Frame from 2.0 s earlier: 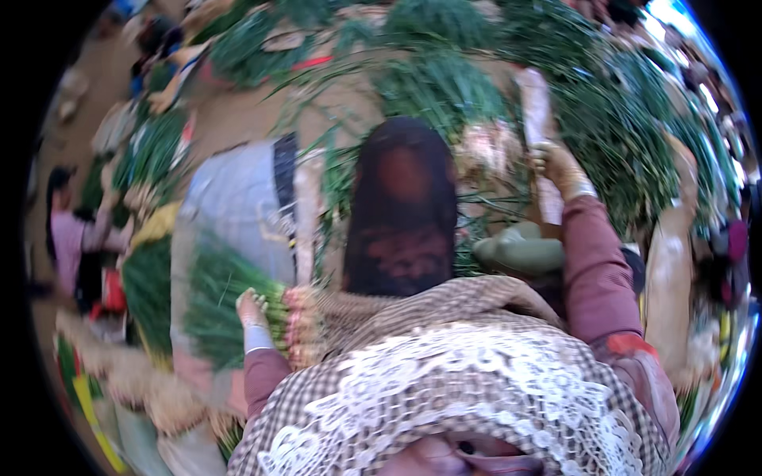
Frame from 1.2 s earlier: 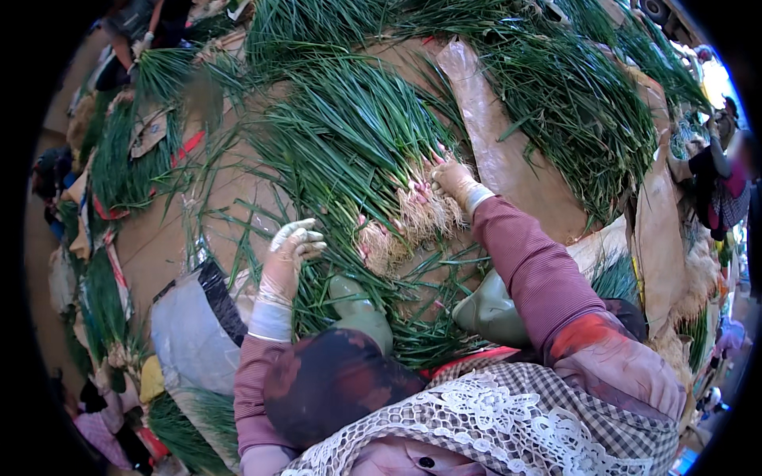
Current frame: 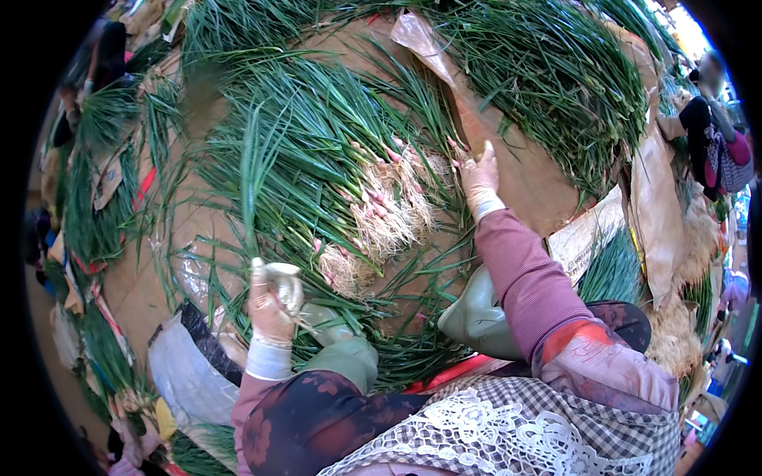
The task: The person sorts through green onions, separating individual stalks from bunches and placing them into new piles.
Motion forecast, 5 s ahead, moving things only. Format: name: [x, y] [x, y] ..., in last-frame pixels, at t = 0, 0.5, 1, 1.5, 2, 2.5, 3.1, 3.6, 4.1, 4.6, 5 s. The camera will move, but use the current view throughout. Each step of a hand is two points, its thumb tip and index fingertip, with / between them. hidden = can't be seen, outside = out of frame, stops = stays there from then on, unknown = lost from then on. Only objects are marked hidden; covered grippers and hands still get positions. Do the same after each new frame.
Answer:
brown plastic-coated sheet: [498, 131] [490, 128] [469, 147] stops
fan-shaped bunch of green onions: [251, 220] [254, 233] [212, 277] [250, 273] [252, 298] [272, 291] [278, 269] [280, 270] [246, 289] [263, 288] [285, 279]
small handful of green onions: [438, 119] [442, 122] [414, 88] [379, 143] [361, 148] [361, 148] [361, 148] hidden hidden hidden hidden
left hand: [253, 264]/[288, 272] [257, 264]/[285, 265] [235, 290]/[259, 275] [268, 275]/[294, 272] [271, 294]/[298, 300] [300, 292]/[320, 290] [304, 283]/[308, 284] [302, 289]/[319, 282] [258, 314]/[281, 336] [290, 287]/[315, 281] [325, 291]/[339, 293]
right hand: [470, 160]/[486, 145] [452, 152]/[468, 131] [415, 118]/[413, 103] [405, 180]/[408, 160] [342, 245]/[348, 230] [321, 263]/[329, 267] [302, 274]/[308, 261] [337, 259]/[334, 265] [307, 267]/[316, 267] [330, 228]/[341, 226] [311, 269]/[323, 266]

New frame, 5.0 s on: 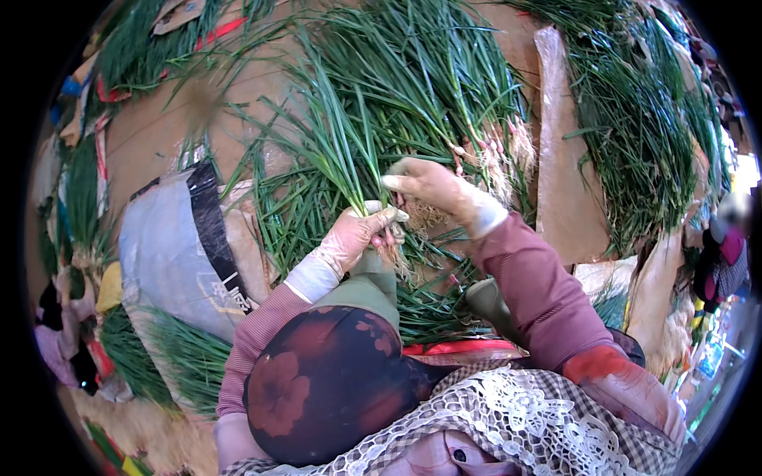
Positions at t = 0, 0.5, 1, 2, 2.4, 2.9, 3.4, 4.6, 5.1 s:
fan-shaped bunch of green onions: [349, 178] [311, 168] [338, 177] [357, 179] [336, 172] [329, 156] [332, 160] [351, 163] [320, 165]
left hand: [392, 209]/[401, 219] [357, 188]/[374, 185] [380, 201]/[391, 206] [389, 211]/[400, 209] [377, 203]/[394, 203] [364, 179]/[374, 179] [357, 174]/[378, 171] [385, 192]/[396, 188] [351, 181]/[371, 178]
right hand: [387, 180]/[394, 185] [413, 185]/[415, 182] [396, 196]/[403, 190] [400, 229]/[410, 219] [458, 147]/[463, 146] [454, 235]/[459, 228] [428, 199]/[416, 187] [399, 213]/[402, 213] [488, 117]/[481, 121]

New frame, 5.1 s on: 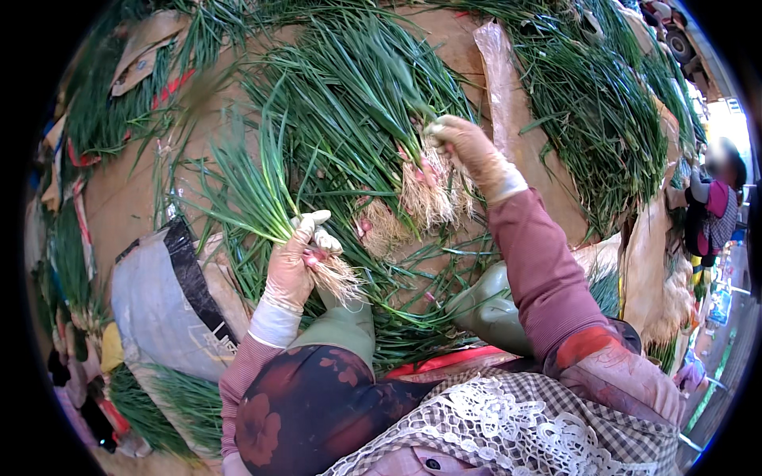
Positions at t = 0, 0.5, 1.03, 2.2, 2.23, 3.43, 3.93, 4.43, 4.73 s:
fan-shaped bunch of green onions: [274, 212] [308, 210] [300, 217] [301, 210] [298, 214] [305, 207] [315, 206] [283, 210] [266, 209]
single green onion stalk: hidden hidden hidden hidden hidden hidden hidden [412, 138] [455, 104]
left hand: [304, 222]/[325, 215] [340, 227]/[353, 221] [333, 230]/[342, 230] [345, 234]/[344, 242] [344, 236]/[343, 242] [341, 229]/[358, 227] [353, 241]/[355, 246] [321, 231]/[336, 220] [312, 226]/[325, 216]
right hand: [433, 129]/[427, 134] [360, 227]/[363, 217] [333, 191]/[338, 196] [365, 212]/[367, 209] [356, 211]/[362, 207] [387, 200]/[387, 201] [343, 210]/[356, 211] [428, 154]/[431, 152] [468, 131]/[464, 134]

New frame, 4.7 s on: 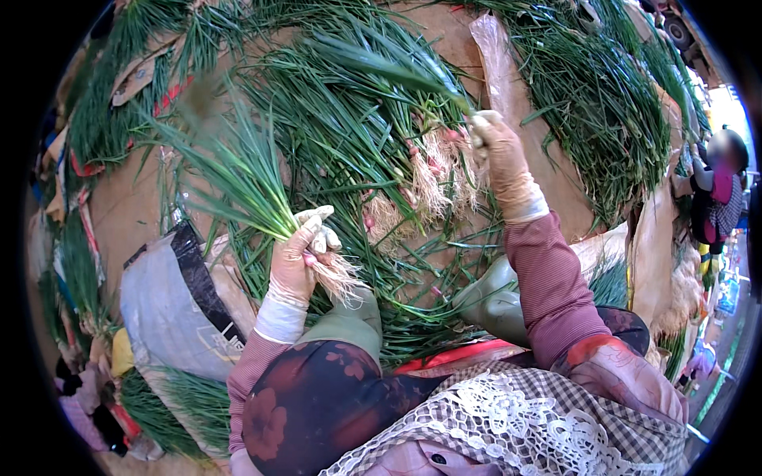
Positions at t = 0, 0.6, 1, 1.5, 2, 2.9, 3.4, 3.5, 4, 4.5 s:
fan-shaped bunch of green onions: [270, 208] [287, 205] [302, 210] [312, 216] [324, 204] [288, 206] [290, 210] [290, 211] [270, 207] [299, 208]
single green onion stalk: [452, 98] [521, 109] [506, 135] stops
single green onion stalk: hidden hidden hidden hidden hidden [408, 118] [411, 130] [411, 129] [498, 111] [522, 148]
left hand: [315, 223]/[329, 213] [325, 223]/[339, 216] [341, 231]/[356, 231] [354, 236]/[364, 237] [362, 241]/[361, 240] [319, 219]/[332, 215] [322, 224]/[336, 216] [323, 225]/[336, 219] [322, 218]/[331, 207] [332, 228]/[347, 227]
right hand: [468, 125]/[464, 127] [521, 144]/[518, 140] [432, 160]/[439, 154] [357, 214]/[348, 228] [343, 198]/[349, 197] [413, 137]/[422, 137] [410, 157]/[427, 153] [411, 150]/[427, 144] [499, 141]/[495, 141] [401, 159]/[412, 160]

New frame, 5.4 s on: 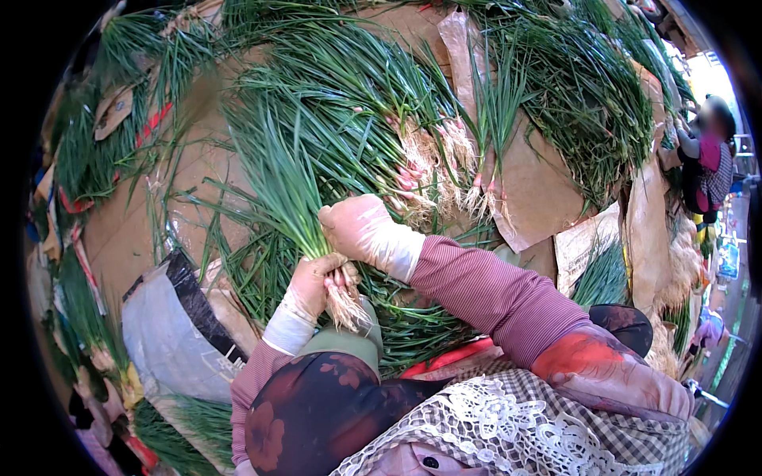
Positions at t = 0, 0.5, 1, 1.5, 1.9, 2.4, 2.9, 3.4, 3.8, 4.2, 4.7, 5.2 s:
fan-shaped bunch of green onions: [301, 224] [259, 236] [250, 239] [262, 235] [251, 236] [280, 229] [264, 229] [276, 231] [290, 228] [289, 230] [254, 246] [266, 243]
loose clump of green onions: [429, 101] [422, 101] [429, 75] [386, 124] [412, 115] stops
left hand: [338, 255]/[345, 259] [299, 252]/[307, 245] [287, 251]/[294, 245] [294, 244]/[303, 234] [285, 246]/[295, 229] [314, 244]/[330, 236] [307, 243]/[316, 235] [309, 247]/[326, 239] [328, 248]/[339, 240] [325, 255]/[336, 255] [295, 252]/[305, 240] [302, 257]/[313, 252]
right hand: [327, 224]/[338, 223] [425, 129]/[437, 120] [436, 113]/[442, 95] [397, 205]/[391, 159] [417, 145]/[431, 142] [382, 182]/[386, 170] [493, 165]/[490, 164] [434, 133]/[438, 133] [356, 264]/[359, 253] [322, 204]/[318, 219] [472, 143]/[475, 141] [401, 96]/[402, 99]

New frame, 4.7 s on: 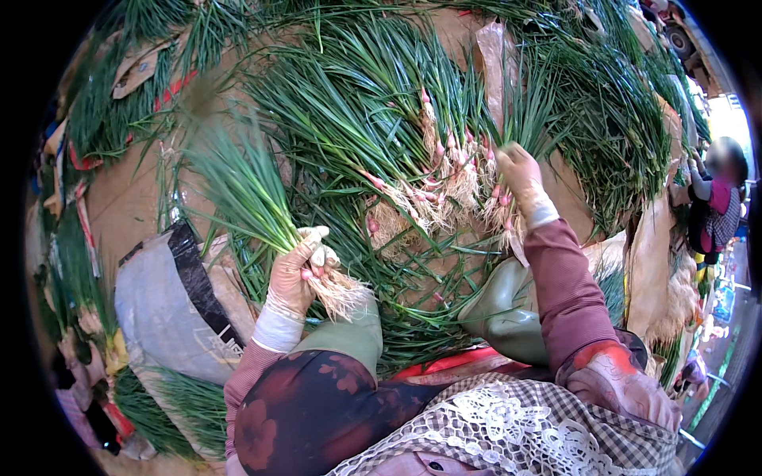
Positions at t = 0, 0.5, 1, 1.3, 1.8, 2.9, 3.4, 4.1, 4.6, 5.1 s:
fan-shaped bunch of green onions: [272, 224] [284, 223] [318, 212] [320, 213] [278, 219] [297, 213] [318, 222] [289, 217] [289, 218] [302, 223]
left hand: [314, 236]/[326, 225] [320, 243]/[331, 239] [355, 236]/[366, 233] [362, 237]/[368, 233] [324, 235]/[330, 229] [344, 250]/[353, 247] [357, 259]/[361, 256] [323, 234]/[335, 229] [322, 235]/[335, 231] [333, 241]/[343, 232]
right hand: [502, 154]/[504, 152] [438, 95]/[438, 98] [427, 201]/[435, 199] [379, 223]/[385, 228] [367, 217]/[372, 213] [338, 229]/[338, 229] [355, 204]/[350, 210] [413, 176]/[419, 167] [417, 195]/[419, 188] [349, 247]/[337, 237]

